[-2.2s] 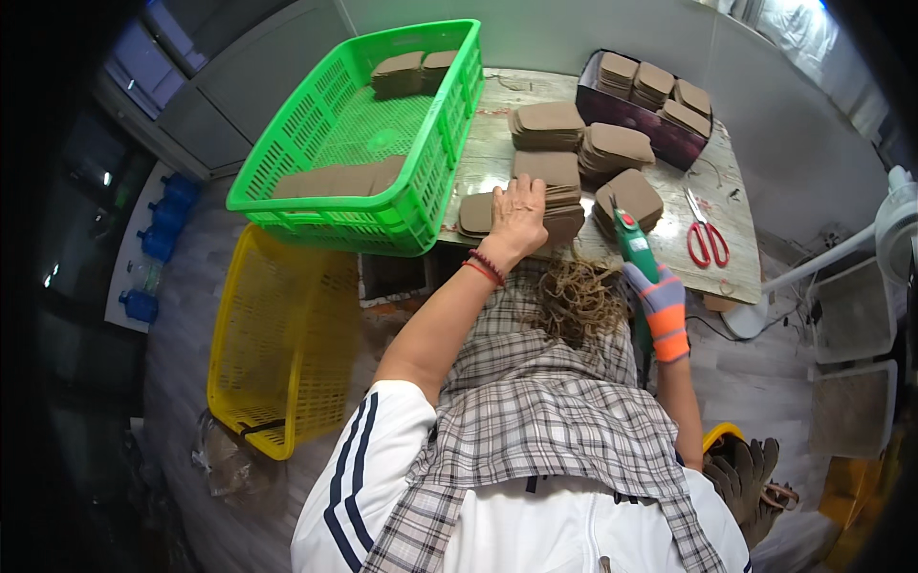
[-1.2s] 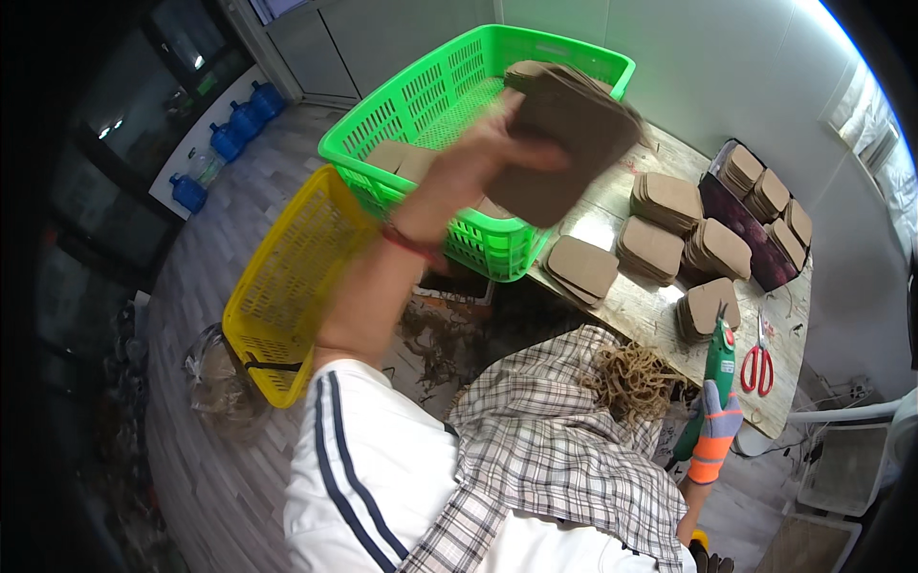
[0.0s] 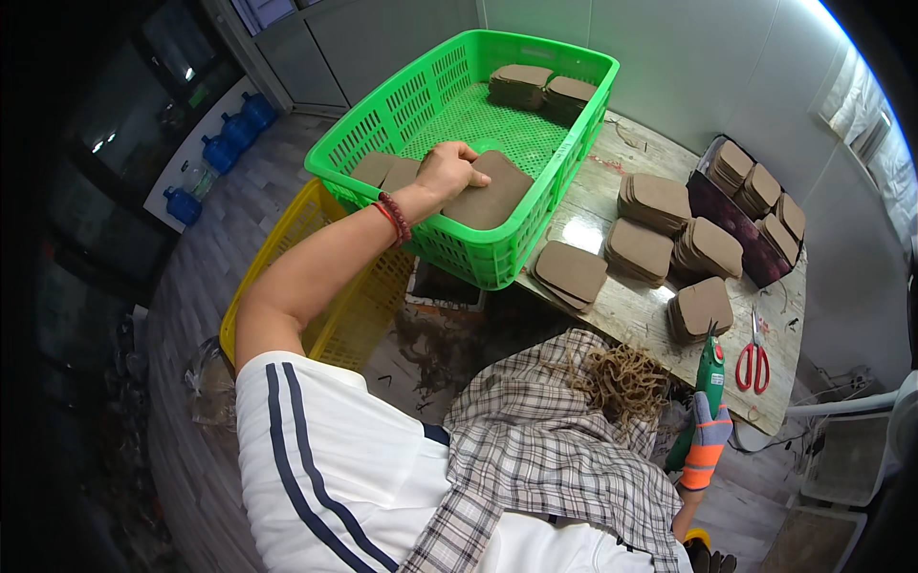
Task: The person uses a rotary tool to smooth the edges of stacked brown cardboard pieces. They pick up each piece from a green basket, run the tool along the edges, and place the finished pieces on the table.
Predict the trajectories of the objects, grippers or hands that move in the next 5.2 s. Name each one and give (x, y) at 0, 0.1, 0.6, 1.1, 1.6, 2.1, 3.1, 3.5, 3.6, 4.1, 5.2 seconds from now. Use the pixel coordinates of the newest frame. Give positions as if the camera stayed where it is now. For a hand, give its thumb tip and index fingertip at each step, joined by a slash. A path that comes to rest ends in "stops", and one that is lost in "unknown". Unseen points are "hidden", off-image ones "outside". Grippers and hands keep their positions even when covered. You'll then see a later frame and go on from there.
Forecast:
green electric cutter: (709, 372) (709, 373) (711, 374) (708, 370) (704, 385) (693, 380) (705, 376) (719, 375) (720, 377) (698, 388) (672, 384)
thin stack of brown cardboard pieces: (486, 188) (486, 187) (424, 165) (422, 189) (440, 183) stops
brown cardboard piece: hidden hidden hidden hidden (641, 246) (643, 258) (686, 277) (685, 319) (683, 321) (656, 306) (617, 312)
left hand: (484, 178)/(478, 165) (486, 173)/(480, 162) (410, 143)/(408, 146) (436, 152)/(420, 153) (624, 233)/(618, 217) (631, 255)/(622, 237) (679, 292)/(679, 270) (676, 331)/(680, 308) (672, 332)/(677, 308) (637, 308)/(652, 291) (613, 302)/(620, 287)
right hand: (699, 398)/(704, 390) (699, 398)/(703, 391) (701, 395)/(703, 396) (701, 398)/(703, 395) (688, 401)/(695, 398) (679, 399)/(689, 394) (689, 400)/(693, 395) (701, 399)/(705, 395) (702, 401)/(705, 396) (686, 415)/(698, 399) (668, 414)/(670, 404)

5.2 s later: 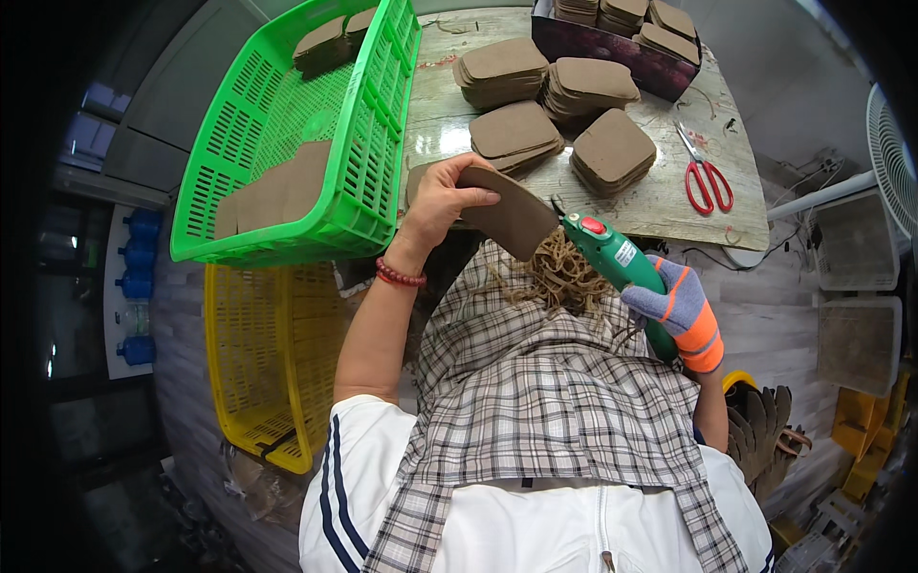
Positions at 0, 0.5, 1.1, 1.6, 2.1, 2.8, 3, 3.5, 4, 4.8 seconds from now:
green electric cutter: (614, 256) (607, 258) (612, 235) (606, 245) (625, 239) (632, 229) (639, 228) (646, 225) (657, 225) (631, 237)
brown cardboard piece: (505, 209) (524, 231) (520, 217) (502, 191) (451, 187) stops
brown cardboard piece: (512, 129) (512, 129) (512, 129) (512, 129) (512, 129) (519, 111) (537, 116) (566, 144) (573, 181) (548, 217)
left hand: (497, 200)/(496, 180) (521, 221)/(531, 168) (506, 205)/(510, 171) (473, 188)/(466, 173) (464, 152)/(453, 124) (521, 130)/(503, 113) (540, 135)/(529, 118) (567, 163)/(561, 144) (563, 201)/(563, 181) (525, 223)/(535, 201)
right hand: (624, 294)/(624, 278) (614, 295)/(615, 276) (614, 271)/(617, 254) (605, 283)/(612, 261) (622, 274)/(629, 257) (627, 266)/(634, 251) (632, 262)/(638, 251) (637, 260)/(643, 252) (652, 263)/(654, 251) (634, 279)/(636, 263)

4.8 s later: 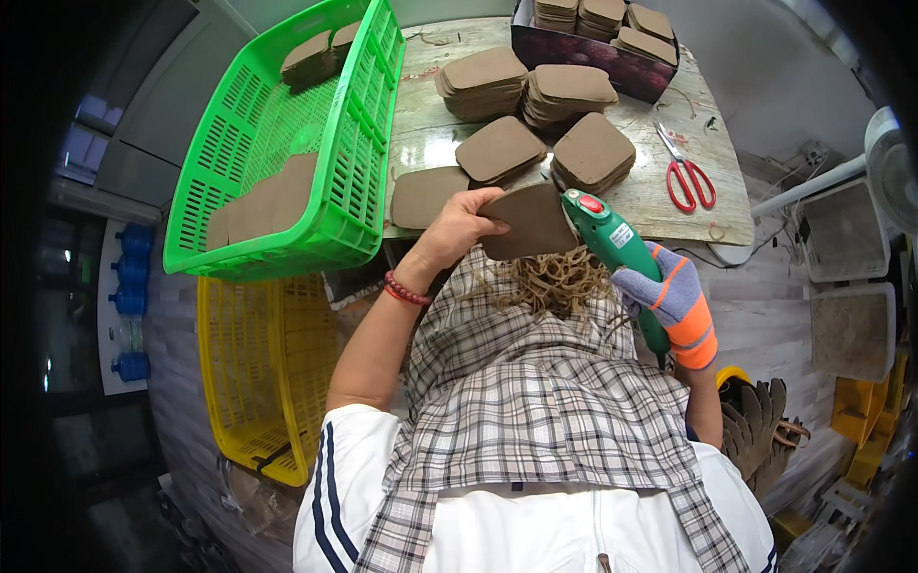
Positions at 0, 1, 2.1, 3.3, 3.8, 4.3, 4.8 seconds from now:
green electric cutter: (611, 236) (583, 261) (598, 252) (627, 219) (641, 224) (619, 233) (605, 240)
brown cardboard piece: (528, 221) (503, 240) (428, 192) stops
brown cardboard piece: (499, 146) (499, 146) (507, 146) (551, 148) (549, 172) (537, 211) (493, 206)
left hand: (507, 228)/(516, 206) (499, 229)/(503, 214) (487, 163)/(464, 138) (551, 166)/(541, 146) (534, 190)/(531, 167) (519, 219)/(526, 192) (481, 196)/(475, 177)
right hand: (615, 277)/(617, 262) (592, 298)/(592, 281) (601, 285)/(607, 269) (620, 254)/(626, 246) (638, 263)/(642, 252) (619, 276)/(626, 255) (611, 278)/(612, 265)

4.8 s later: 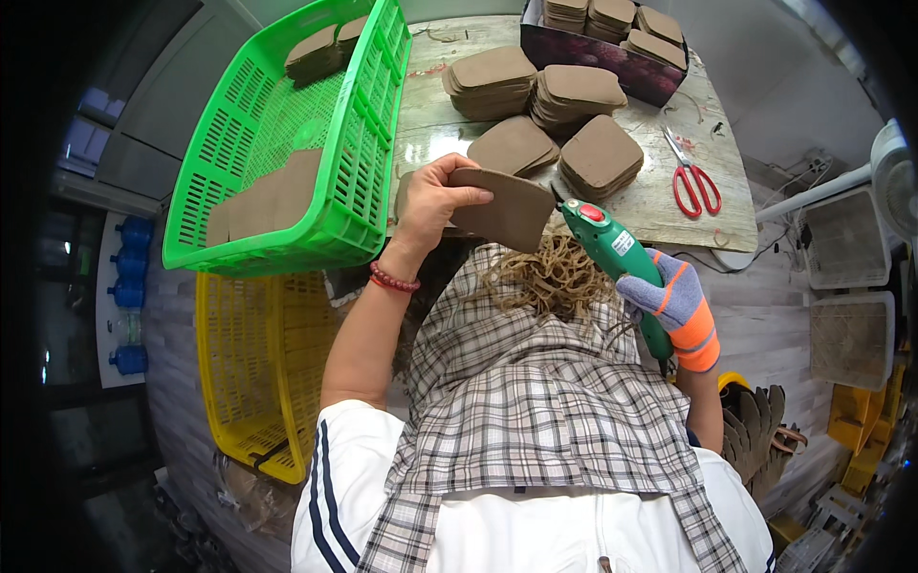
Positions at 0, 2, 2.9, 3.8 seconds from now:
green electric cutter: (612, 245) (618, 243) (645, 223) (631, 245)
brown cardboard piece: (501, 208) (435, 190) stops
brown cardboard piece: (511, 145) (515, 134) (579, 169) (545, 203)
left hand: (489, 197)/(483, 177) (505, 147)/(490, 138) (573, 189)/(563, 167) (520, 216)/(534, 186)
right hand: (618, 284)/(619, 270) (615, 278)/(620, 264) (636, 256)/(640, 251) (633, 287)/(637, 264)

